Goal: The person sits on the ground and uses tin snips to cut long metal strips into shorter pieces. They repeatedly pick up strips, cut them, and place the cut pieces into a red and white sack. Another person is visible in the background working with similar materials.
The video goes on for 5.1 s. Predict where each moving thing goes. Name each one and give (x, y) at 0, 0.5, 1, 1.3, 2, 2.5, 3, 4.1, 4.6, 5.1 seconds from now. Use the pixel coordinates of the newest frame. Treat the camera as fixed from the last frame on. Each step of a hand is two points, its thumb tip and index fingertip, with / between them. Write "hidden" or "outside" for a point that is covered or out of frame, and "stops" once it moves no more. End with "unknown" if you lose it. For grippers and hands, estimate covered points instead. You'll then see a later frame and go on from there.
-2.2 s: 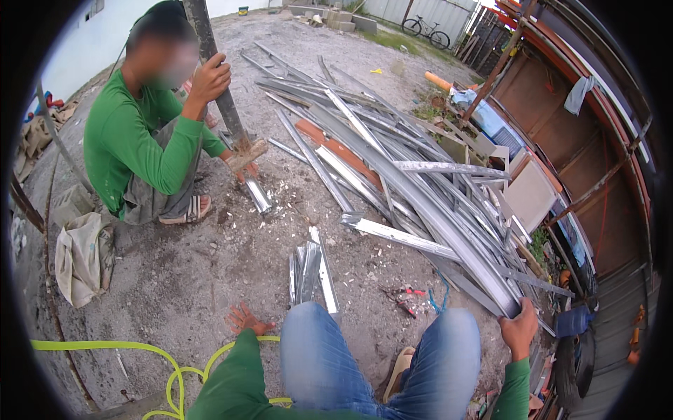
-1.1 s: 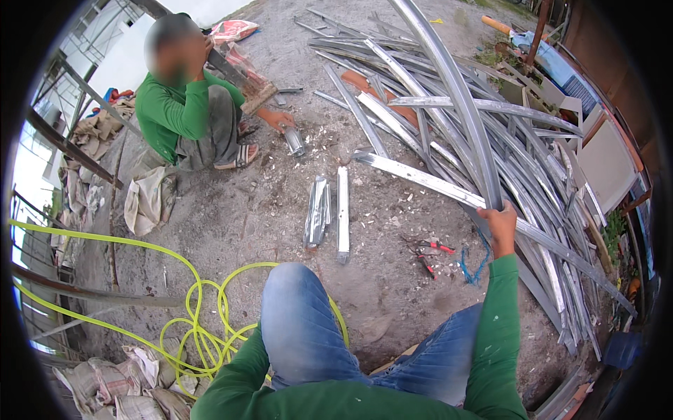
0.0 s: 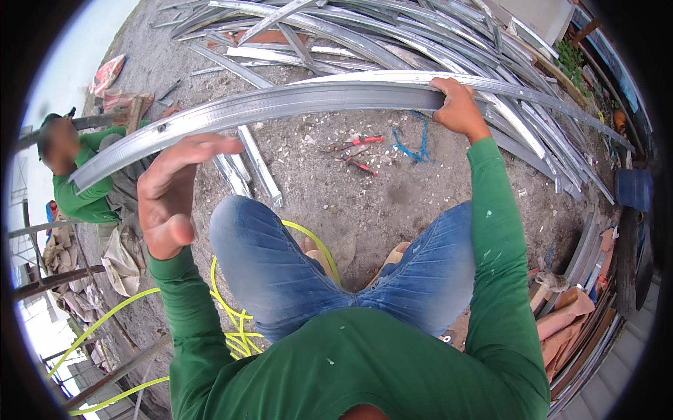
grey metal channel strip: (263, 105) (219, 185) (229, 175) (209, 242) (221, 233) (210, 168) (230, 185) (230, 186) (215, 215) (259, 159)
red-handled tin snips: (354, 151) (354, 151) (354, 151) (352, 151) (358, 126) (343, 90) (329, 177) (324, 171) stops
left hand: (197, 238)/(225, 128) (271, 165)/(259, 133) (252, 168)/(238, 158) (247, 161)/(243, 161) (266, 155)/(264, 160) (186, 162)/(225, 174) (225, 180)/(234, 168) (241, 190)/(236, 169) (263, 162)/(255, 160) (272, 156)/(259, 147)
right hand: (437, 111)/(429, 89) (341, 101)/(319, 86) (355, 150)/(363, 116) (362, 170)/(365, 129) (349, 116)/(353, 118) (353, 131)/(347, 91) (338, 218)/(337, 164) (346, 214)/(338, 156) (343, 198)/(332, 156) (338, 195)/(331, 152)

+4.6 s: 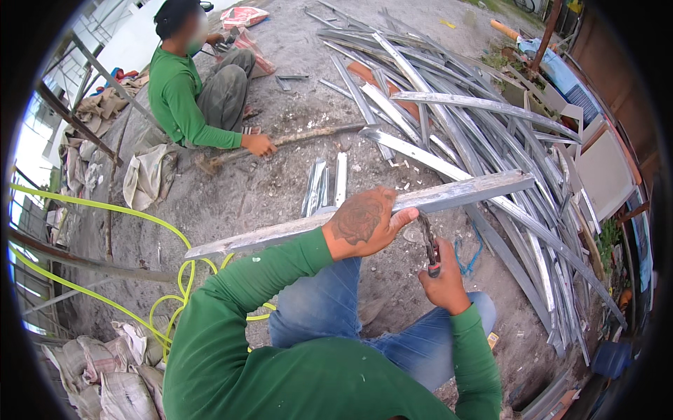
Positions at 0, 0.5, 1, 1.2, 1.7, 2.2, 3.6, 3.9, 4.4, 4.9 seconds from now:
grey metal channel strip: (331, 220) (401, 208) (394, 208) (387, 205) (382, 198) (387, 202) (424, 181) (447, 184) (383, 202) (370, 204)
red-handled tin snips: (431, 250) (426, 245) (438, 244) (435, 239) (436, 240) (438, 237) (405, 266) (405, 266) (405, 266) (404, 244)
left hand: (413, 214)/(391, 205) (419, 214)/(399, 197) (417, 221)/(399, 202) (404, 212)/(389, 203) (397, 203)/(382, 197) (403, 210)/(391, 201) (432, 232)/(424, 171) (446, 222)/(416, 121) (388, 229)/(373, 192) (368, 220)/(355, 204)
right hand: (423, 272)/(435, 238) (419, 268)/(434, 234) (418, 260)/(432, 257) (419, 263)/(431, 252) (420, 264)/(434, 240) (421, 250)/(436, 243) (470, 201)/(468, 180) (460, 171)/(454, 150) (434, 211)/(435, 206) (403, 257)/(406, 253)

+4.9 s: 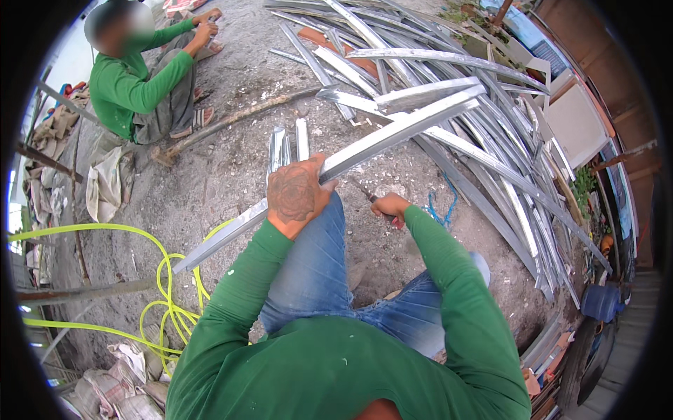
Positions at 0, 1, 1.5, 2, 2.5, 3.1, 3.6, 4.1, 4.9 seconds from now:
grey metal channel strip: (336, 166) (365, 178) (359, 179) (355, 173) (357, 177) (377, 142) (417, 213) (383, 227) (377, 214)
red-handled tin snips: (379, 204) (430, 206) (427, 211) (425, 211) (416, 205) (377, 247) stops
left hand: (337, 183)/(321, 168) (342, 190)/(350, 174) (345, 185)/(352, 169) (345, 184)/(346, 166) (344, 190)/(347, 169) (351, 159)/(337, 185) (388, 216)/(351, 227) (274, 221)/(265, 229) (263, 117)/(285, 127)
right hand: (377, 217)/(380, 212) (419, 234)/(431, 230) (414, 250)/(416, 227) (411, 245)/(422, 216) (400, 221)/(417, 218) (473, 170)/(458, 122) (444, 192)/(445, 141) (461, 200)/(464, 168) (443, 209)/(448, 205)

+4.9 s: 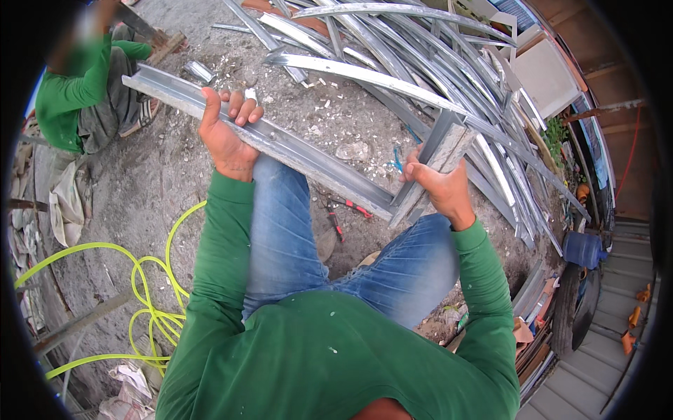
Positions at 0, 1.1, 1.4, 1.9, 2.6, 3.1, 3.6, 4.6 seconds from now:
grey metal channel strip: (336, 176) (303, 172) (302, 160) (312, 119) (298, 66) (265, 46) (291, 77) (344, 105)
red-handled tin snips: (341, 212) (341, 212) (341, 212) (341, 212) (341, 212) (334, 200) (421, 98) (386, 129)
left hand: (196, 92)/(222, 98) (234, 100)/(271, 103) (252, 89)/(284, 96) (265, 72)/(318, 64) (338, 58)/(311, 44) (288, 51)/(266, 39) (298, 51)/(294, 32) (349, 82)/(344, 65)
right hand: (412, 163)/(416, 157) (355, 237)/(340, 177) (341, 234)/(333, 184) (347, 208)/(352, 164) (358, 181)/(367, 151) (335, 220)/(344, 202) (411, 120)/(413, 96) (429, 139)/(415, 106)

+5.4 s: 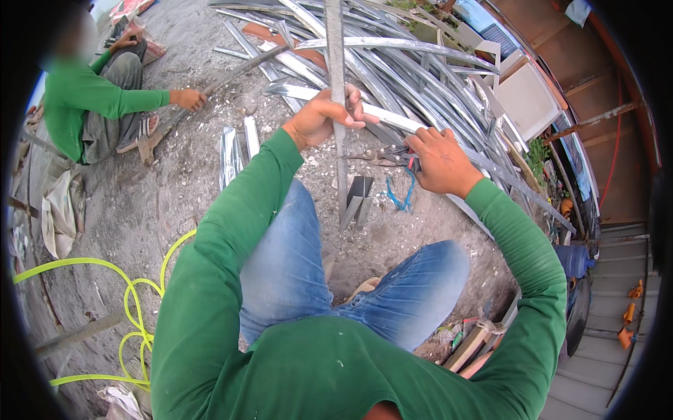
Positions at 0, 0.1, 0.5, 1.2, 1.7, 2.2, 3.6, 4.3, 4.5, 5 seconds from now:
grey metal channel strip: (341, 147) (338, 142) (349, 147) (362, 151) (362, 133) (362, 157) (406, 167) (427, 115) (420, 120) (440, 154)
red-handled tin snips: (397, 159) (409, 163) (410, 156) (414, 155) (404, 141) (400, 152) (408, 221) stops
left hand: (347, 119)/(354, 102) (337, 118)/(347, 99) (332, 117)/(341, 98) (345, 120)/(345, 99) (353, 137)/(357, 109) (362, 136)/(371, 113) (324, 68)/(366, 10) (376, 86)/(347, 99) (366, 100)/(365, 126) (415, 195)/(410, 152)
right hand: (427, 168)/(418, 149) (434, 172)/(424, 150) (426, 167)/(420, 142) (432, 162)/(430, 143) (427, 146)/(419, 123) (420, 159)/(417, 145) (434, 211)/(384, 173) (391, 150)/(429, 114) (391, 151)/(431, 114) (419, 209)/(436, 140)

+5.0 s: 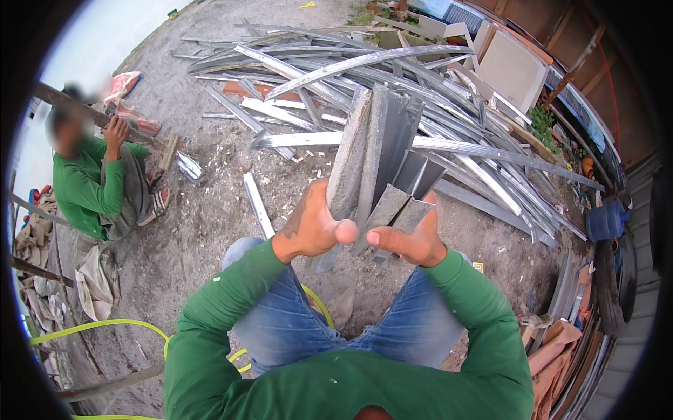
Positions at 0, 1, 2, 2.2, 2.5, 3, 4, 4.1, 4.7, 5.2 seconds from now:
grey metal channel strip: (373, 173) (347, 155) (217, 228) stops
red-handled tin snips: (379, 255) (379, 255) (379, 255) (379, 255) (379, 255) (379, 255) (379, 255) (379, 255) (375, 237) (287, 217)
short shiny metal channel piece: (259, 207) (259, 207) (258, 218) (245, 210) (237, 214) stops
long shiny metal channel strip: (452, 147) (452, 147) (452, 147) (452, 147) (452, 147) (443, 144) (376, 170) (372, 173) (364, 181) (373, 153)
left hand: (342, 229)/(365, 176) (352, 172)/(334, 132) (269, 230)/(249, 230) (265, 229)/(244, 232) (250, 224)/(231, 230) (342, 249)/(332, 217) (321, 177)/(325, 161) (325, 179)/(328, 163) (315, 188)/(316, 177) (315, 164)/(307, 146)
right hand: (369, 237)/(382, 157) (387, 160)/(378, 120) (364, 239)/(363, 206) (375, 236)/(375, 208) (370, 233)/(370, 210) (378, 151)/(376, 131) (355, 239)/(355, 227) (366, 239)/(367, 226) (389, 252)/(405, 223) (345, 233)/(344, 225)

